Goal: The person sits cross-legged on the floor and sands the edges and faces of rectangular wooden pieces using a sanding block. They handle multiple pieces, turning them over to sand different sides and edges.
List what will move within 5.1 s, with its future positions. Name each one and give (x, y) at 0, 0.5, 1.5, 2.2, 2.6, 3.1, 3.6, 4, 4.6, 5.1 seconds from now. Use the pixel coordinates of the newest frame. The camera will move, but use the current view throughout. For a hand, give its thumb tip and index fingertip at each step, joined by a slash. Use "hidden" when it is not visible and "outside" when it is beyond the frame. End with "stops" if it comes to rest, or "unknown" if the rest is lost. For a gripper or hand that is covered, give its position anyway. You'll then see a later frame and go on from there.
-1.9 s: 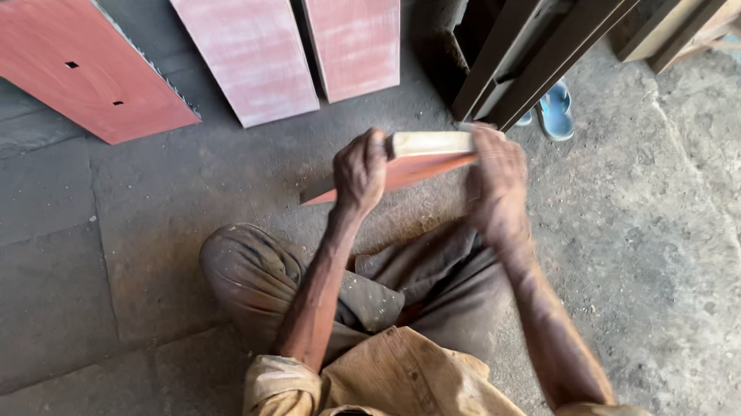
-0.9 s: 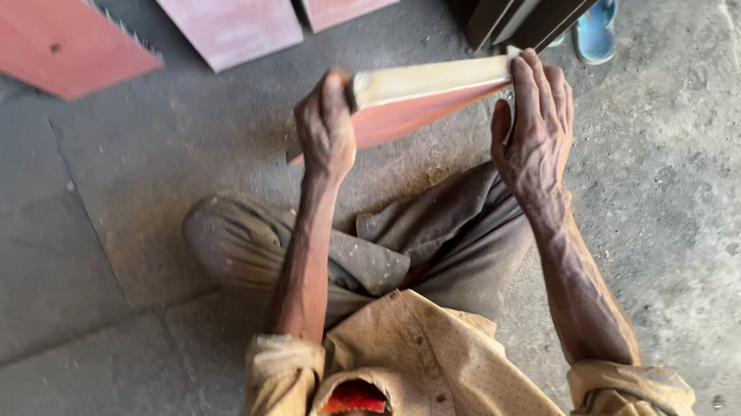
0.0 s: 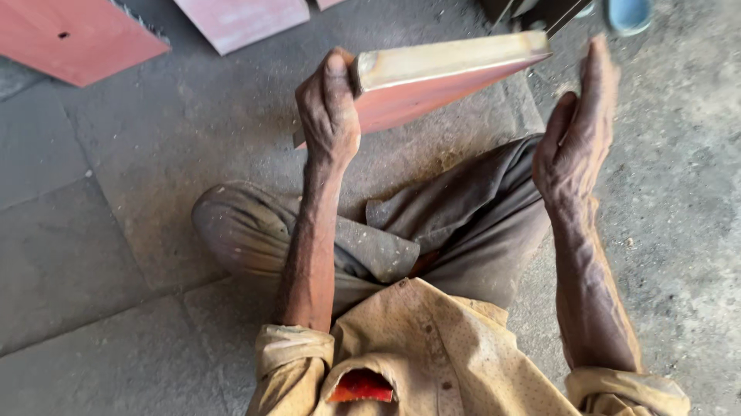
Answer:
pink panel with bare metal back: (423, 90) (424, 104) (453, 78) (464, 76) (418, 92) (469, 74) (407, 94) (420, 95) (384, 100) (365, 106)
piece of sandpaper: (524, 51) (515, 58) hidden hidden hidden hidden hidden hidden (504, 89) (392, 106)
left hand: (332, 68)/(355, 87) (355, 84)/(379, 99) (334, 86)/(359, 95) (354, 64)/(371, 81) (361, 62)/(378, 76) (333, 66)/(352, 87) (345, 79)/(363, 94) (333, 76)/(356, 90) (250, 80)/(271, 67) (314, 57)/(326, 62)
right hand: (572, 103)/(588, 63) (458, 111)/(483, 59) (420, 145)/(436, 94) (376, 128)/(423, 76) (396, 133)/(450, 66) (397, 154)/(412, 87) (413, 146)/(438, 88) (473, 118)/(495, 70) (473, 99)/(498, 40) (408, 111)/(404, 57)

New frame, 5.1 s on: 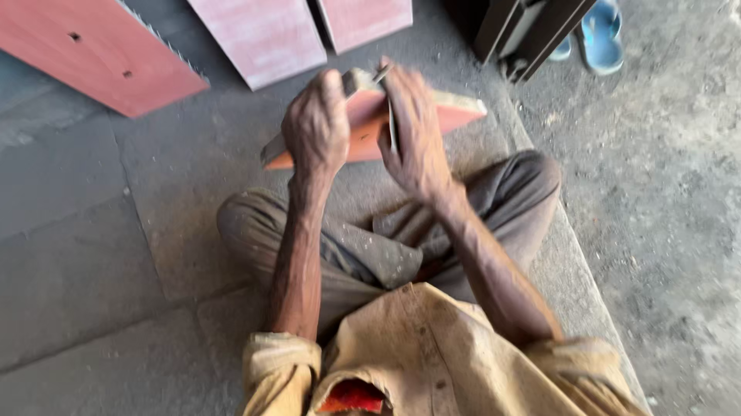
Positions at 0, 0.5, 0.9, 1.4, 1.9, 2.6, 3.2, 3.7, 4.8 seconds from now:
pink panel with bare metal back: (368, 125) (372, 123) (368, 130) (360, 129) (344, 127) (357, 127) (340, 124) (352, 131) (343, 128)
piece of sandpaper: (393, 125) (433, 142) (451, 147) (443, 138) (361, 158) (434, 145) (363, 164) (408, 153) (363, 160)
left hand: (325, 85)/(336, 90) (278, 98)/(298, 100) (271, 99)/(293, 106) (266, 101)/(291, 106) (276, 108)/(292, 105) (254, 94)/(283, 100) (280, 91)/(292, 94) (252, 93)/(284, 98) (291, 93)/(309, 92)
right hand: (407, 129)/(400, 83) (437, 143)/(448, 103) (453, 141)/(465, 104) (438, 138)/(445, 94) (381, 140)/(376, 94) (457, 129)/(462, 89) (369, 141)/(380, 100) (413, 135)/(414, 94) (368, 145)/(371, 100)

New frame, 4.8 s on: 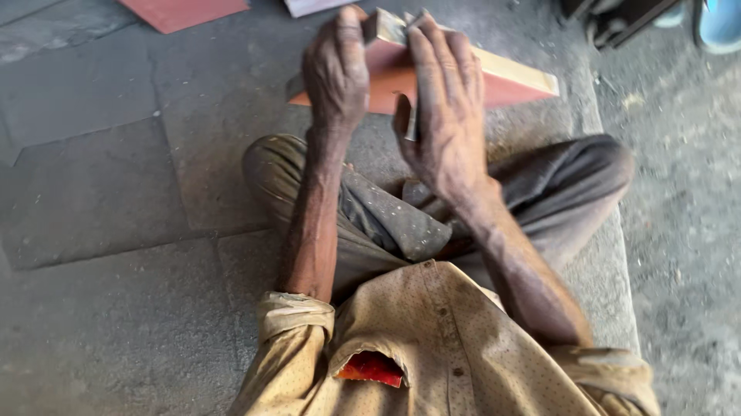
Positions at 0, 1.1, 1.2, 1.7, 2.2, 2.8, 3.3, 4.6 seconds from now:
pink panel with bare metal back: (394, 79) (377, 95) (383, 105) (387, 88) (392, 90) (373, 87) (399, 79) (412, 66)
piece of sandpaper: (413, 121) (335, 64) (354, 90) (473, 72) (373, 24) (415, 48) (434, 85) (479, 5)
left hand: (340, 26)/(360, 27) (346, 26)/(356, 22) (349, 35)/(365, 41) (305, 39)/(328, 35) (303, 45)/(335, 58) (291, 48)/(326, 58) (287, 36)/(323, 44) (319, 8)/(333, 22)
right hand: (422, 104)/(439, 48) (359, 96)/(330, 35) (358, 96)/(330, 27) (461, 78)/(436, 36) (415, 34)/(349, 53) (438, 75)/(373, 59) (473, 90)/(449, 41) (483, 56)/(512, 9)

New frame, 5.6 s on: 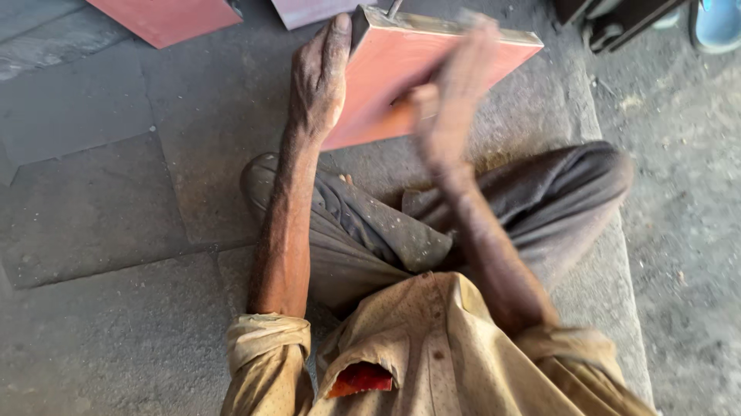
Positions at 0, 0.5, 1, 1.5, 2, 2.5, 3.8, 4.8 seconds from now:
pink panel with bare metal back: (399, 75) (408, 70) (411, 87) (418, 86) (475, 87) (457, 83) (456, 94) (376, 107)
piece of sandpaper: (465, 21) (506, 31) (537, 39) (558, 43) (468, 56) (362, 71) (654, 37) (530, 126)
left hand: (341, 20)/(355, 24) (343, 24)/(354, 31) (315, 23)/(334, 38) (316, 27)/(336, 46) (341, 33)/(365, 43) (362, 58)/(368, 26) (290, 113)/(290, 83) (325, 63)/(276, 47)
right hand: (407, 83)/(460, 18) (403, 80)/(461, 18) (512, 74)/(542, 27) (533, 83)/(550, 43) (387, 117)/(423, 62) (362, 119)/(403, 60) (665, 30)/outside (544, 125)/(557, 97)

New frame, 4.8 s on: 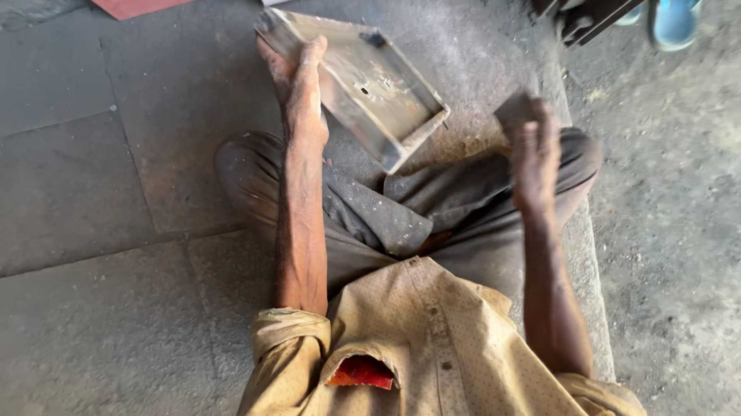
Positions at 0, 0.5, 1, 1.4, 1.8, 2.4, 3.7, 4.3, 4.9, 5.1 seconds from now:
pink panel with bare metal back: (368, 90) (335, 100) (337, 106) (334, 107) (336, 110) (334, 108) (333, 108) (365, 93) (381, 87) (382, 93)
piece of sandpaper: (515, 113) (429, 142) (363, 164) (358, 163) (350, 205) (415, 132) (423, 127) (419, 153) (341, 150) (343, 159)
left hand: (318, 39)/(259, 19) (266, 84)/(238, 68) (265, 90)/(234, 76) (258, 94)/(230, 83) (258, 91)/(246, 82) (261, 91)/(237, 71) (256, 96)/(232, 81) (293, 73)/(278, 65) (319, 71)/(306, 46) (317, 76)/(306, 52)
right hand: (530, 112)/(540, 86) (398, 164)/(387, 135) (383, 164)/(386, 129) (379, 167)/(381, 135) (370, 160)/(351, 155) (420, 146)/(411, 119) (410, 129)/(417, 108) (413, 157)/(404, 119) (343, 173)/(342, 129) (338, 178)/(340, 133)

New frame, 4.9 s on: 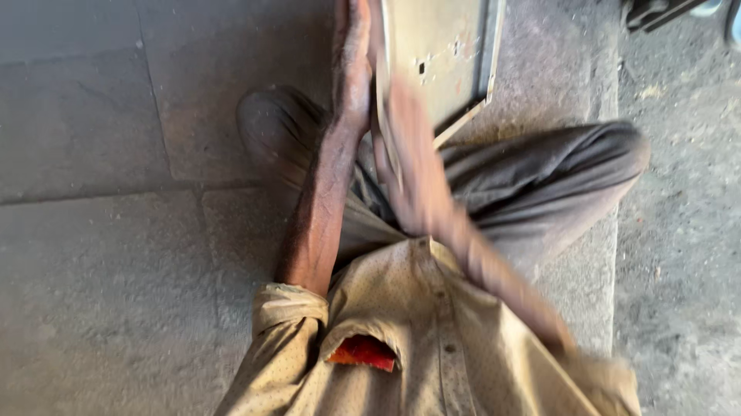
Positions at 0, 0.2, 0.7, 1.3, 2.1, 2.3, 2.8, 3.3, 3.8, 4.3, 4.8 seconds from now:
pink panel with bare metal back: (438, 60) (437, 67) (460, 65) (430, 64) (463, 52) (453, 50) (408, 64) (378, 70) (377, 69) (377, 67) (377, 51)
piece of sandpaper: (386, 127) (387, 138) (395, 60) (376, 201) (397, 51) (391, 101) (382, 164) (474, 110) (470, 105) (468, 104) (466, 49)
left hand: (375, 28)/outside (372, 33)/outside (384, 55)/(368, 6) (341, 7)/outside (364, 13)/outside (370, 11)/outside (304, 15)/outside (269, 25)/(267, 15) (283, 21)/(269, 14) (283, 19)/(270, 9) (288, 12)/(272, 8)
right hand: (381, 152)/(392, 103) (376, 157)/(390, 108) (380, 101)/(402, 45) (374, 210)/(382, 171) (377, 95)/(399, 35) (384, 100)/(401, 42) (407, 200)/(391, 181) (477, 116)/(485, 83) (488, 115)/(475, 81) (488, 116)/(478, 84) (462, 58)/(464, 37)

